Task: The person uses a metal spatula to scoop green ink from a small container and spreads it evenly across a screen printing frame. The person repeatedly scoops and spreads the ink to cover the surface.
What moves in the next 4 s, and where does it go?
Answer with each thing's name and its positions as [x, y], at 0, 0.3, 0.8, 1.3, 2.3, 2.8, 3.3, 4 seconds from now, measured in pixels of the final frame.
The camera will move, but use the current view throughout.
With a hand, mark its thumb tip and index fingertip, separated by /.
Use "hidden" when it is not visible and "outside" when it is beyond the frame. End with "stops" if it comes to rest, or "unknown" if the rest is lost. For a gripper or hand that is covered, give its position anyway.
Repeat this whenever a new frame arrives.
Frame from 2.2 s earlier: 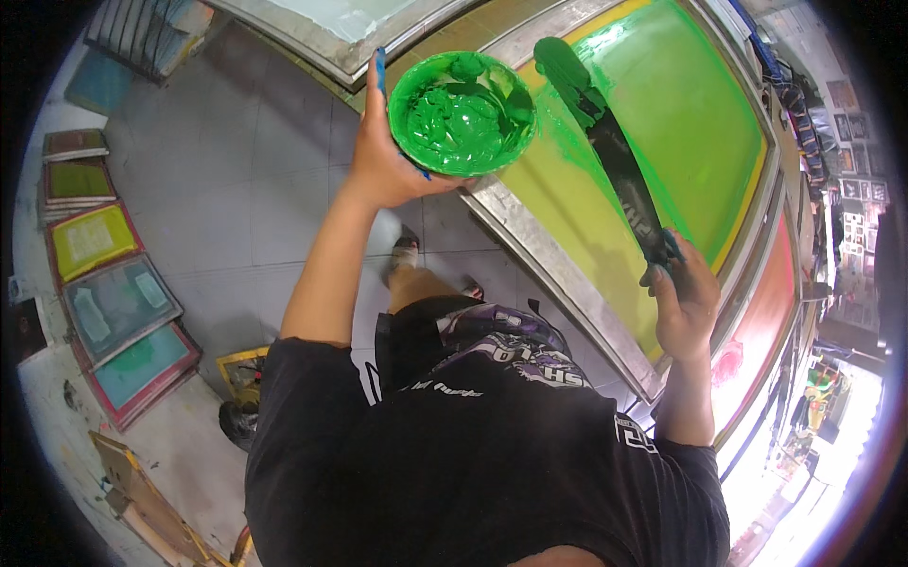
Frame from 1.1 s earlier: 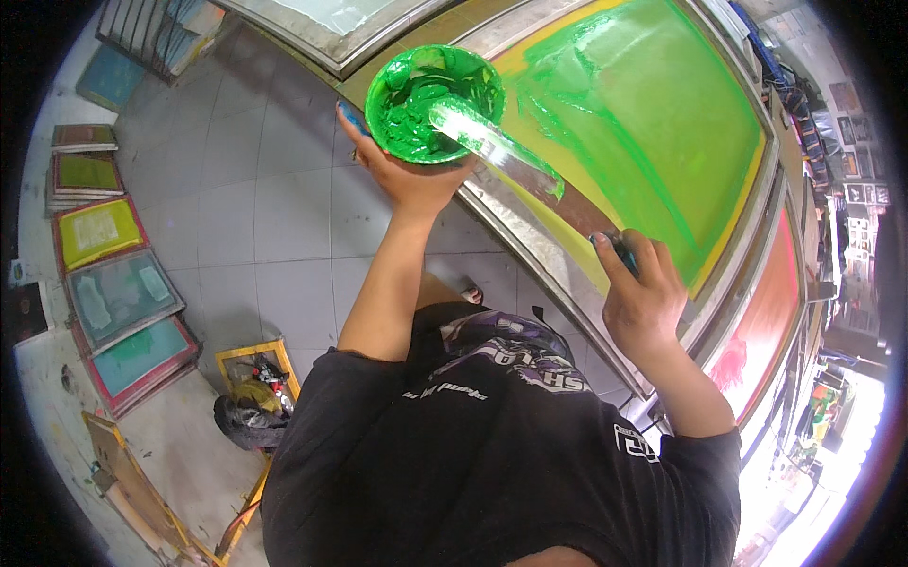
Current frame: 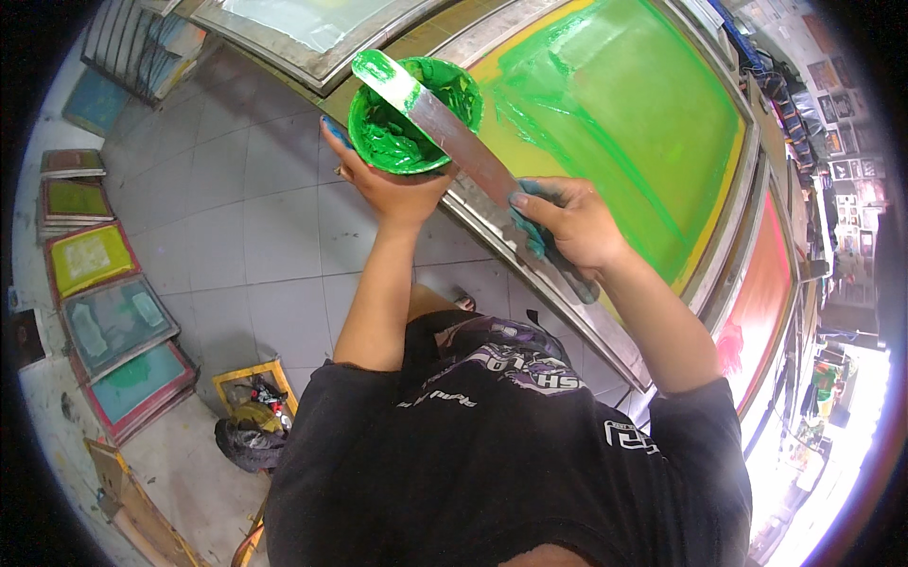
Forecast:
long metal spatula: [472, 159] [488, 176] [531, 227] [566, 248] [499, 137] [515, 165] [549, 205] [579, 187]
right hand: [515, 198]/[505, 195] [533, 220]/[520, 217] [573, 274]/[563, 270] [614, 301]/[604, 298] [548, 202]/[524, 163] [563, 235]/[534, 190] [603, 271]/[573, 234] [631, 268]/[617, 228]

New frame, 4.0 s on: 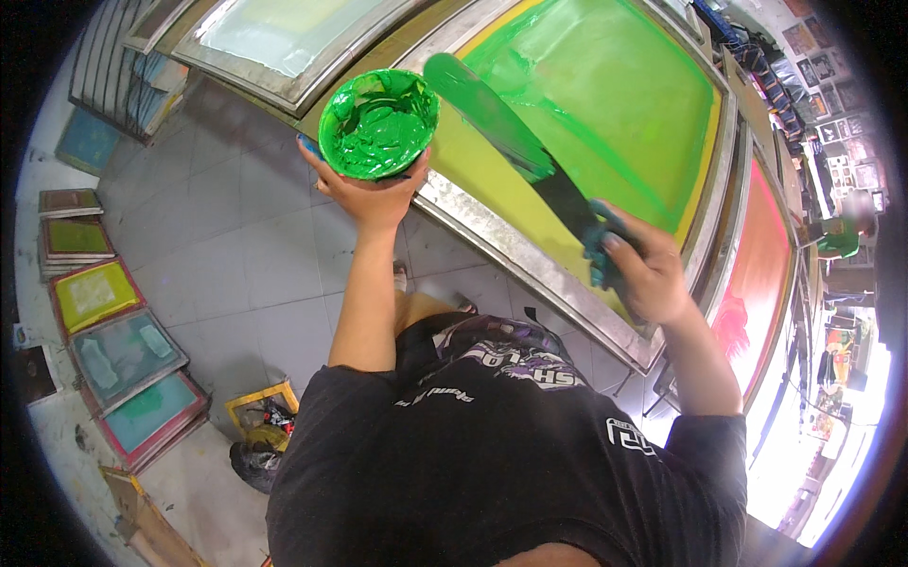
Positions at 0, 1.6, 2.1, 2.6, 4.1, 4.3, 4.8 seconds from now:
small container of green ink: [379, 125] [381, 131] [376, 129] [366, 133] [341, 124] stops
long metal spatula: [546, 173] [543, 228] [574, 199] [687, 193] [649, 306] [659, 314] [662, 304]
left hand: [430, 155]/[302, 136] [431, 162]/[301, 146] [422, 166]/[294, 159] [409, 163]/[287, 153] [376, 160]/[293, 109] [373, 161]/[295, 109] [384, 167]/[289, 116]
right hand: [608, 246]/[590, 208] [617, 299]/[592, 251] [607, 244]/[594, 206] [688, 238]/[692, 211] [636, 336]/[661, 321] [645, 345]/[665, 333] [648, 338]/[669, 322]

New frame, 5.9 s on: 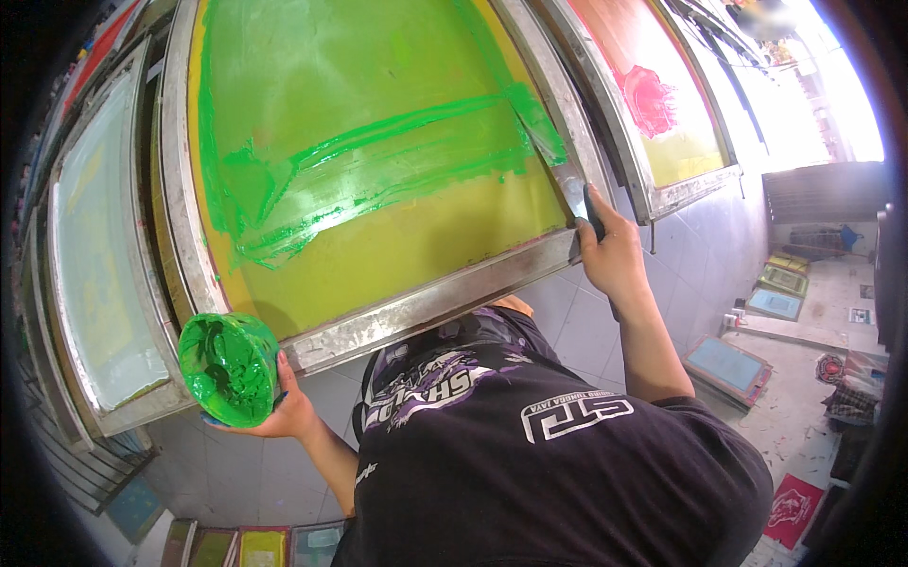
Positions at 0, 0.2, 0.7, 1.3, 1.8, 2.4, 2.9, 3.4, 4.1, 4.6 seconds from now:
long metal spatula: [570, 184] [565, 182] [551, 184] [514, 200] [536, 169] [592, 142] [560, 134] [520, 126] [439, 128] [360, 150]
right hand: [586, 227]/[591, 187] [584, 227]/[587, 184] [573, 230]/[575, 186] [541, 247]/[537, 200] [565, 217]/[558, 179] [629, 165]/[611, 136] [596, 151]/[578, 126] [571, 138]/[546, 109] [493, 127]/[464, 105] [419, 148]/[392, 124]

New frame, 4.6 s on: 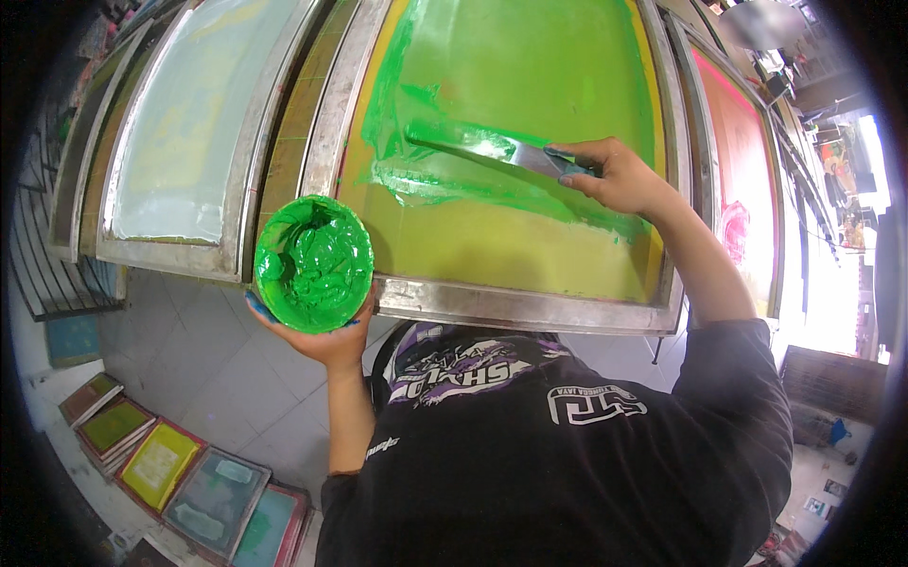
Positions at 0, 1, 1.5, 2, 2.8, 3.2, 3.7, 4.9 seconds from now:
small container of green ink: [314, 265] [304, 268] [321, 266] [333, 249] [314, 251] [304, 253] [313, 244] [304, 243]
long metal spatula: [522, 155] [625, 177] [554, 147] [505, 130] [497, 160] [490, 200] [481, 226] [453, 228]
left hand: [369, 283]/[251, 291] [361, 287]/[243, 299] [375, 286]/[252, 298] [385, 273]/[264, 284] [374, 261]/[253, 305] [370, 267]/[244, 290] [371, 252]/[255, 300] [363, 246]/[249, 301]
right hand: [572, 181]/[556, 150] [660, 203]/[646, 174] [590, 166]/[571, 137] [575, 155]/[538, 119] [602, 156]/[553, 144] [583, 197]/[533, 182] [584, 231]/[522, 232] [527, 249]/[489, 215]

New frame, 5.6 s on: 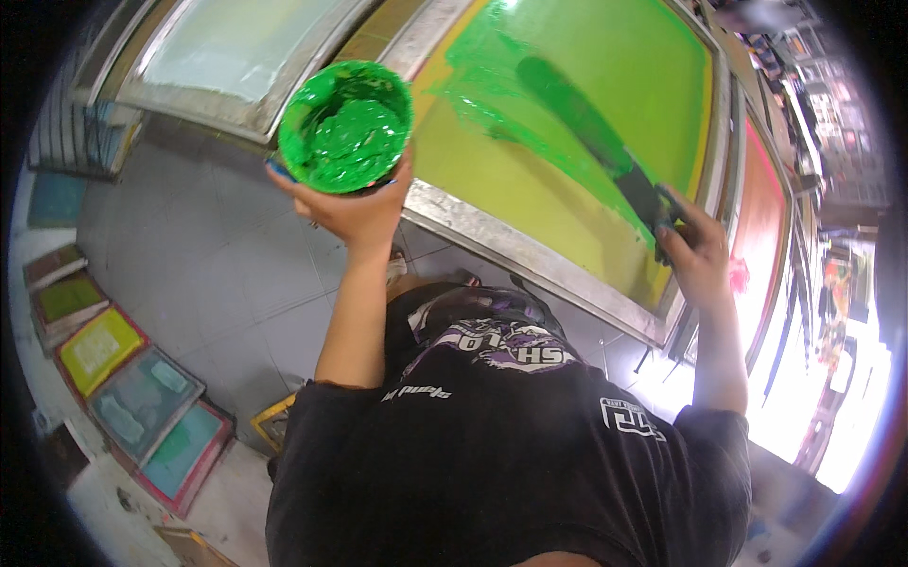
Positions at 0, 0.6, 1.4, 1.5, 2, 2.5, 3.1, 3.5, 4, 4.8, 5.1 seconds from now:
small container of green ink: [346, 128] [328, 136] [320, 160] [317, 165] [319, 167] [322, 159] stops
long metal spatula: [624, 170] [662, 155] outside outside outside [598, 9] [587, 15] [578, 21] [571, 35] [569, 76] [575, 101]
left hand: [402, 151]/[268, 166] [385, 155]/[264, 154] [373, 182]/[264, 177] [369, 184]/[261, 182] [373, 187]/[266, 179] [373, 179]/[276, 168] [373, 183]/[278, 167] [374, 175]/[291, 163] [368, 180]/[295, 165] [368, 177]/[296, 160] [370, 175]/[299, 156]
right hand: [660, 237]/[657, 190] [667, 195]/[674, 170] [627, 15]/[632, 3] [629, 10]/outside [624, 15]/outside [618, 30]/[616, 12] [610, 38]/[604, 18] [609, 49]/[599, 26] [604, 61]/[593, 38] [612, 94]/[591, 68] [619, 117]/[598, 92]

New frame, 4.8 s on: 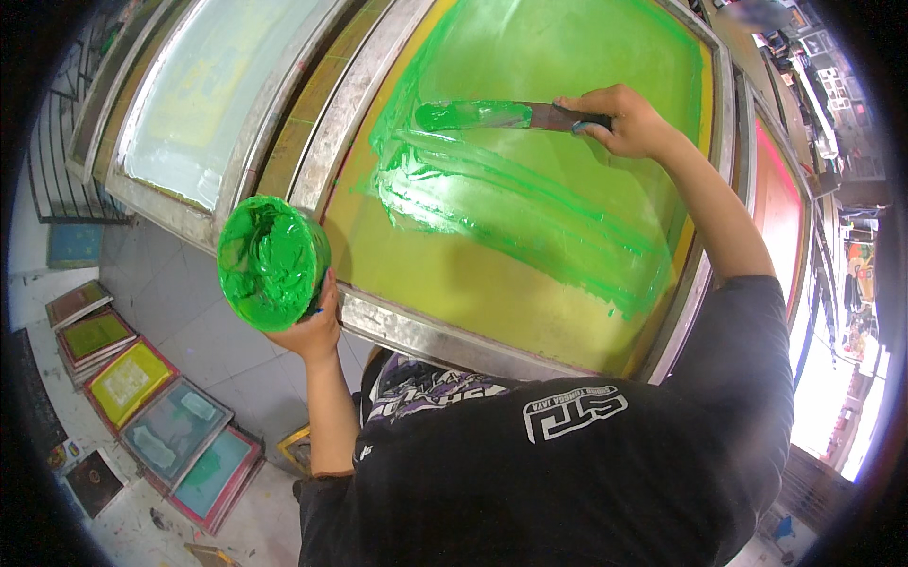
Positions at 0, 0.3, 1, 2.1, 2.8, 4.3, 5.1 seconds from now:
small container of green ink: [272, 264] [272, 262] [275, 263] [266, 269] [258, 268] [272, 239] [291, 237]
long metal spatula: [531, 116] [538, 149] [502, 100] [561, 144] [527, 110] [534, 143] [404, 214]
left hand: [323, 272]/[253, 268] [325, 269]/[254, 265] [331, 272]/[263, 263] [320, 277]/[256, 269] [311, 272]/[250, 267] [333, 251]/[232, 263] [353, 251]/[235, 271]
right hand: [585, 130]/[556, 103] [594, 160]/[564, 135] [558, 108]/[527, 85] [614, 131]/[579, 110] [579, 90]/[552, 80] [615, 171]/[572, 128] [476, 253]/[447, 210]

